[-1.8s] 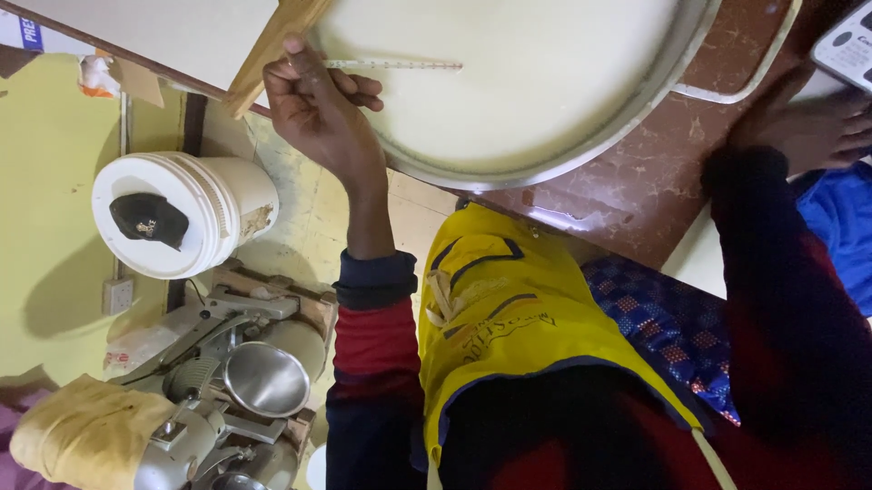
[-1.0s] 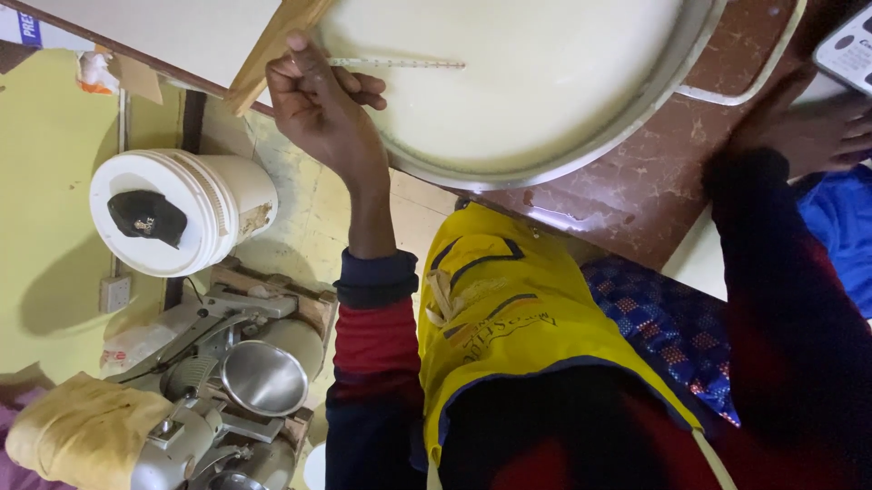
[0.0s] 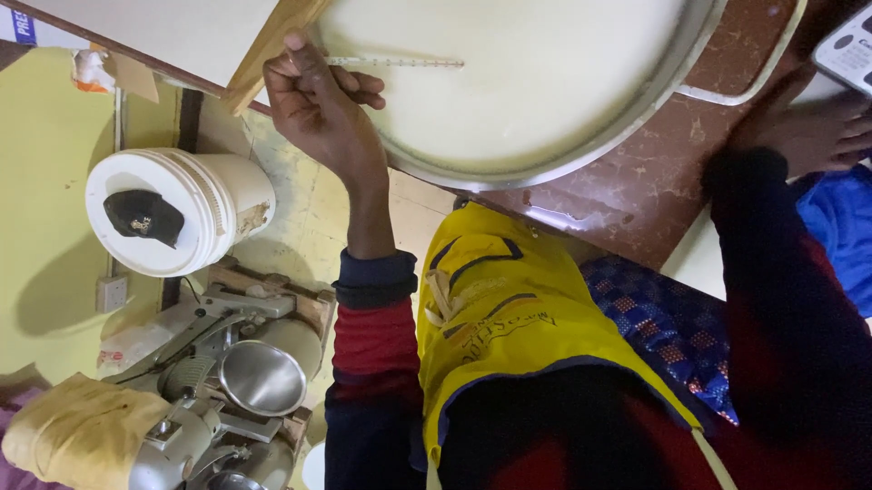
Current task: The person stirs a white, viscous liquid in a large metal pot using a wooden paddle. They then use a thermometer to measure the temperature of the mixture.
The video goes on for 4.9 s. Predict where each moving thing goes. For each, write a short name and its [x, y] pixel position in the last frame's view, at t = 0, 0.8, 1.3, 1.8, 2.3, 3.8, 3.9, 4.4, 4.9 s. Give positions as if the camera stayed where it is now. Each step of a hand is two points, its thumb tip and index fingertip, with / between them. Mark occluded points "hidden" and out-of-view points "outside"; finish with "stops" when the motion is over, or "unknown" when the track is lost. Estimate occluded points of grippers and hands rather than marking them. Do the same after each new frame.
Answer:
left hand: [295, 48]/[321, 72] [295, 49]/[322, 71] [295, 48]/[322, 69] [294, 44]/[318, 67] [287, 41]/[313, 70] stops

